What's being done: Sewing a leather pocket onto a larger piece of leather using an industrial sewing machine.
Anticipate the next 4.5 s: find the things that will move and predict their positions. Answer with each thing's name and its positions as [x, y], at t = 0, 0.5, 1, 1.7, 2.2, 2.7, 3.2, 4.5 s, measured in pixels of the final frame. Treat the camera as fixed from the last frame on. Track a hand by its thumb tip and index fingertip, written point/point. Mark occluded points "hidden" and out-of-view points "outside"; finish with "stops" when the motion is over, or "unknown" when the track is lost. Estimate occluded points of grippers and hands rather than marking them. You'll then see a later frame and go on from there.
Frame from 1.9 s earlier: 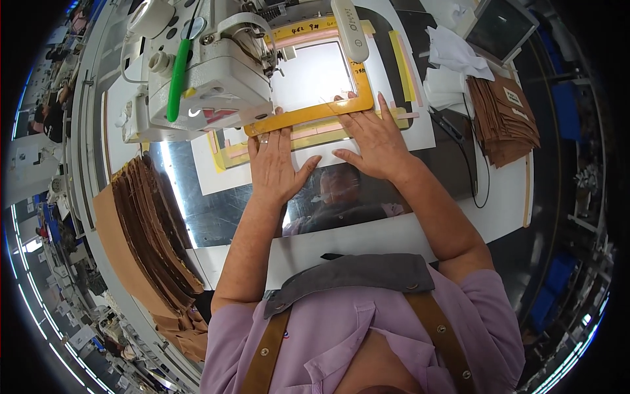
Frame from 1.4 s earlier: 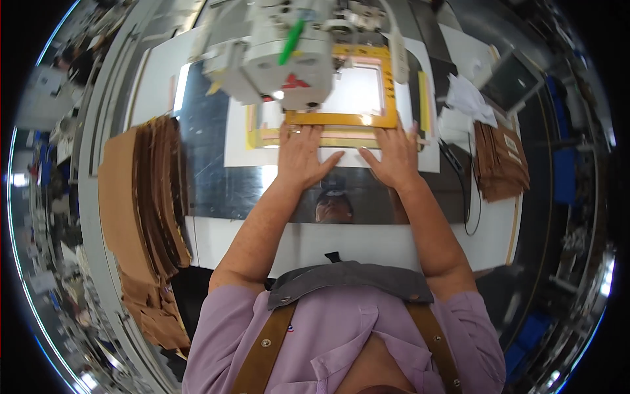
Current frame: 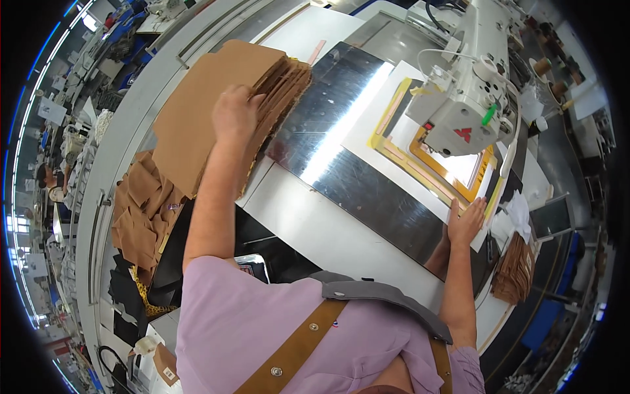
large brown leather panel: [205, 106] [214, 90] [277, 94] [416, 238] [406, 244] [406, 222] [426, 167] [437, 163]
left hand: [260, 96]/[252, 93] [222, 106]/[219, 103] [311, 136]/[313, 139] [406, 196]/[414, 176] [383, 191]/[382, 178] [381, 146]/[373, 143] [375, 106]/[375, 99] [387, 170]/[385, 137]
right hand: [454, 201]/[480, 198] [458, 199]/[479, 195] [420, 227]/[406, 223] [479, 248]/[469, 241] [458, 226]/[463, 229] [466, 203]/[467, 210] [484, 149]/[483, 157] [460, 226]/[476, 211]

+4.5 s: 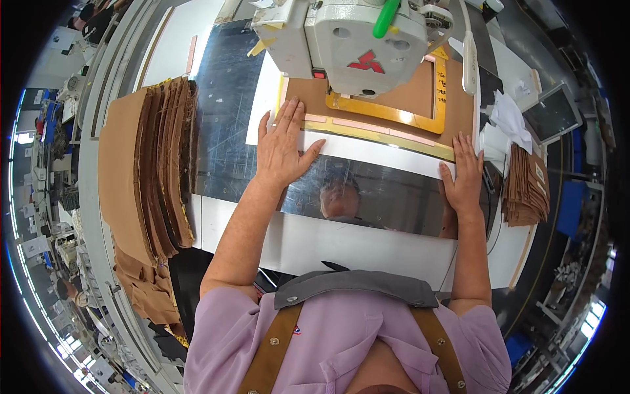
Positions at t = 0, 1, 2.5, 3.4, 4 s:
large brown leather panel: [379, 101] [386, 86] stops
left hand: [320, 140]/[299, 103] [303, 135]/[295, 105] [295, 132]/[289, 106] [280, 130]/[274, 109] [274, 141]/[269, 122]
right hand: [442, 162]/[455, 137] [439, 161]/[452, 140] [441, 162]/[452, 143] [486, 140]/[489, 141] [531, 144]/[535, 143]

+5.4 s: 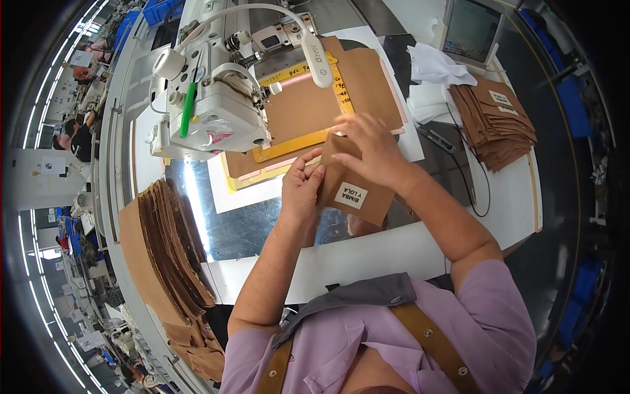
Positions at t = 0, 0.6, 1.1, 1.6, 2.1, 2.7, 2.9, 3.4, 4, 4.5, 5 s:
brown leather pocket with white label: [354, 182] [308, 125] [293, 120] [302, 116] [302, 115] stops
left hand: [326, 168]/[322, 151] [236, 142]/[230, 136] [242, 106]/[237, 104] [256, 104]/[253, 102] [261, 103]/[254, 101] [258, 118]/[256, 110] [254, 124]/[253, 116] [250, 145]/[249, 137] [258, 165]/[255, 152] [275, 168]/[270, 148] [280, 171]/[274, 149]
right hand: [333, 150]/[342, 140] [296, 91]/[301, 89] [297, 85]/[300, 85] [327, 76]/[331, 75] [326, 73]/[326, 72] [308, 108]/[318, 92] [284, 117]/[289, 98] [272, 119]/[272, 102] [273, 127]/[268, 101] [273, 127]/[273, 99] [278, 137]/[266, 105]

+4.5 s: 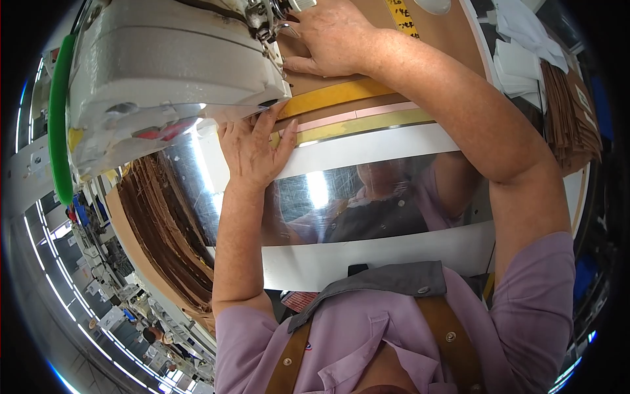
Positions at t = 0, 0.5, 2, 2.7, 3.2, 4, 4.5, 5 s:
brown leather pocket with white label: [330, 47] [333, 51] [333, 50] [341, 47] [338, 43] [341, 34] [339, 37] [335, 38]
left hand: [292, 124]/[284, 96] [301, 128]/[292, 98] [300, 120]/[285, 91] [348, 120]/[307, 89] [361, 115]/[316, 86] [360, 111]/[312, 81] [354, 116]/[306, 87] [354, 117]/[306, 87]
right hand: [289, 64]/[287, 23] [298, 78]/[276, 32] [293, 68]/[277, 24] [298, 68]/[291, 22] [300, 66]/[275, 28] [304, 53]/[291, 14] [299, 63]/[285, 23] [297, 64]/[290, 25]

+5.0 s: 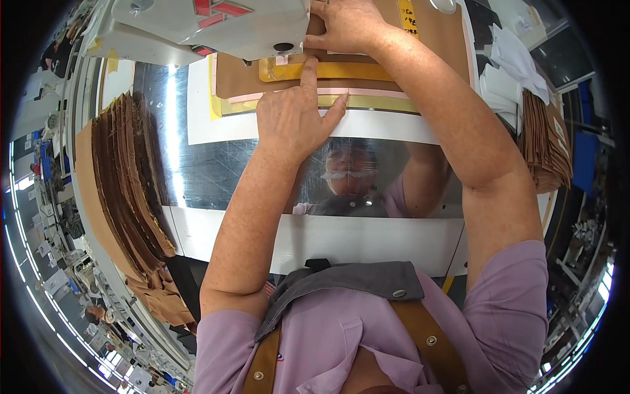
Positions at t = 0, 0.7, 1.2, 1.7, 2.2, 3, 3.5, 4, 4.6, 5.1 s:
brown leather pocket with white label: [345, 30] [355, 27] [356, 30] [355, 30] [354, 33] [353, 33] [355, 42] [355, 62] [356, 90] [355, 100]
left hand: [343, 99]/[306, 63] [355, 98]/[318, 62] [348, 99]/[310, 62] [347, 100]/[315, 63] [348, 99]/[316, 65] [349, 96]/[315, 61] [343, 108]/[314, 72] [319, 139]/[299, 94] [316, 174]/[297, 126] [317, 179]/[301, 131]
right hand: [304, 42]/[309, 9] [312, 41]/[314, 4] [313, 43]/[312, 5] [312, 47]/[313, 7] [312, 47]/[313, 5] [311, 47]/[313, 5] [311, 38]/[311, 14] [317, 57]/[310, 30] [318, 90]/[309, 58] [314, 105]/[309, 67]

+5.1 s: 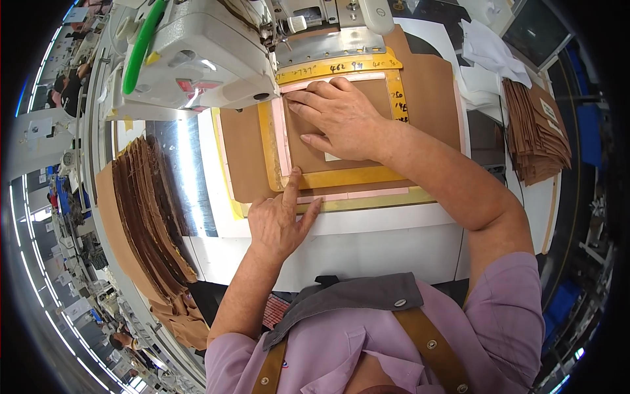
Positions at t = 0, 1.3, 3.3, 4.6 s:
brown leather pocket with white label: [341, 126] [338, 129] [266, 138] [253, 144]
left hand: [316, 202]/[294, 162] [302, 141]/[294, 107] [241, 147]/[227, 114] [289, 137]/[288, 106]
right hand: [305, 136]/[295, 102] [352, 136]/[360, 94] [298, 144]/[304, 101] [318, 125]/[314, 102]

